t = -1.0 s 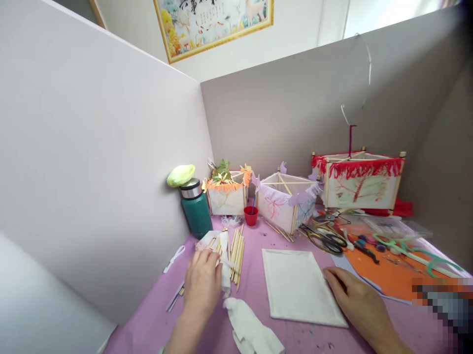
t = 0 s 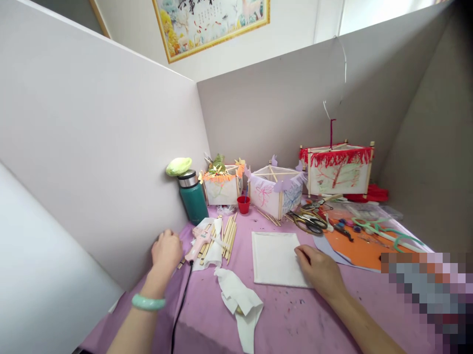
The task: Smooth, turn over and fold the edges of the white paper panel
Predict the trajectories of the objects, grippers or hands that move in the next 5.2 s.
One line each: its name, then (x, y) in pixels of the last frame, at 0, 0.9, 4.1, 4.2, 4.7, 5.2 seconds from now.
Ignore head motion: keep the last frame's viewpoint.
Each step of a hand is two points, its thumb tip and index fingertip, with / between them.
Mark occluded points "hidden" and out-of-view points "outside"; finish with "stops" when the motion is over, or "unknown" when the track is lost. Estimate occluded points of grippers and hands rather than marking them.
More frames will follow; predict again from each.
crumpled white tissue: (241, 303) (258, 294) (248, 297) (264, 311) (277, 319) (278, 321)
left hand: (183, 242)/(183, 244) (250, 292)/(251, 289) (243, 282)/(243, 274) (256, 292)/(261, 283) (187, 301)/(182, 305) (168, 295)/(165, 296)
right hand: (299, 251)/(296, 254) (256, 300)/(257, 284) (260, 312)/(255, 276) (266, 300)/(256, 277) (280, 310)/(270, 299) (278, 315)/(270, 302)

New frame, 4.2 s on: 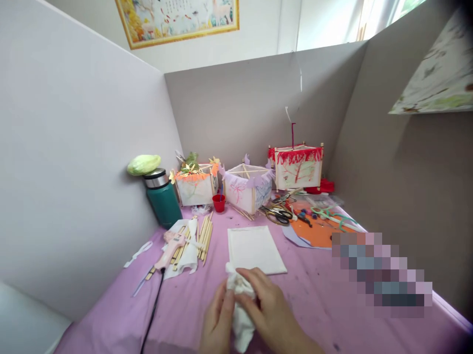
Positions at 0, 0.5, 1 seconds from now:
crumpled white tissue: (241, 305) (249, 311) (248, 317)
left hand: (232, 287)/(237, 277) (158, 314)/(152, 320) (133, 314)/(129, 315)
right hand: (242, 293)/(233, 272) (255, 300)/(246, 291) (253, 305)/(247, 294)

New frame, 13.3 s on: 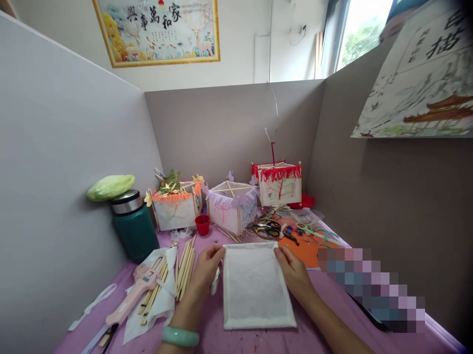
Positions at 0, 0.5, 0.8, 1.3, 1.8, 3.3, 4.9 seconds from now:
white square paper panel: (256, 285) (252, 297) (263, 300) (262, 305) (262, 302) (254, 299) (252, 278)
crumpled white tissue: (216, 281) (216, 279) (214, 276) (114, 278) (90, 310) stops
left hand: (227, 247)/(227, 255) (230, 249)/(224, 260) (219, 246)/(221, 251) (116, 277)/(113, 262) (193, 272)/(195, 267) (228, 259)/(225, 266) (215, 249)/(221, 261)
right hand: (275, 250)/(270, 249) (272, 252)/(272, 264) (272, 255)/(271, 258) (269, 262)/(268, 261) (270, 258)/(268, 256) (271, 255)/(272, 266) (268, 259)/(262, 251)

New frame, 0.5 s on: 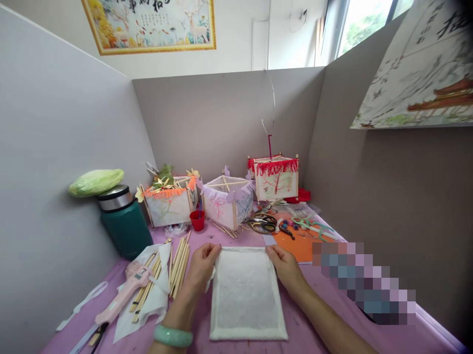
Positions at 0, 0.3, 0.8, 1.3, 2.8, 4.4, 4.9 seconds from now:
white square paper panel: (247, 292) (258, 295) (257, 299) (257, 297) (248, 295) (247, 273) (249, 273)
crumpled white tissue: (211, 275) (208, 272) (102, 277) (79, 309) stops
left hand: (224, 245)/(219, 256) (214, 241)/(216, 246) (103, 276)/(100, 261) (186, 269)/(189, 263) (222, 255)/(220, 261) (210, 245)/(215, 256) (154, 260)/(158, 263)
right hand: (267, 247)/(267, 259) (268, 250)/(266, 253) (265, 257)/(264, 256) (265, 253)/(264, 250) (266, 250)/(267, 261) (263, 254)/(258, 245) (264, 254)/(260, 244)

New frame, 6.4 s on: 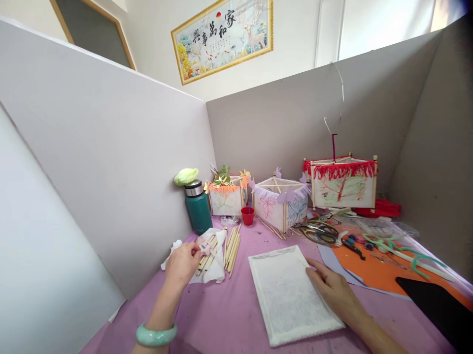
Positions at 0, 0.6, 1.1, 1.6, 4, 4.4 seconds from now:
white square paper panel: (290, 293) (296, 257) (280, 238) (285, 258) (290, 292) hidden
left hand: (198, 251)/(201, 254) (269, 275)/(274, 292) (252, 259)/(256, 276) (258, 270)/(259, 270) (254, 233)/(258, 239) (260, 234)/(262, 242)
right hand: (306, 268)/(301, 260) (328, 255)/(322, 246) (340, 254)/(315, 254) (315, 257)/(314, 258) (313, 274)/(302, 283) unknown

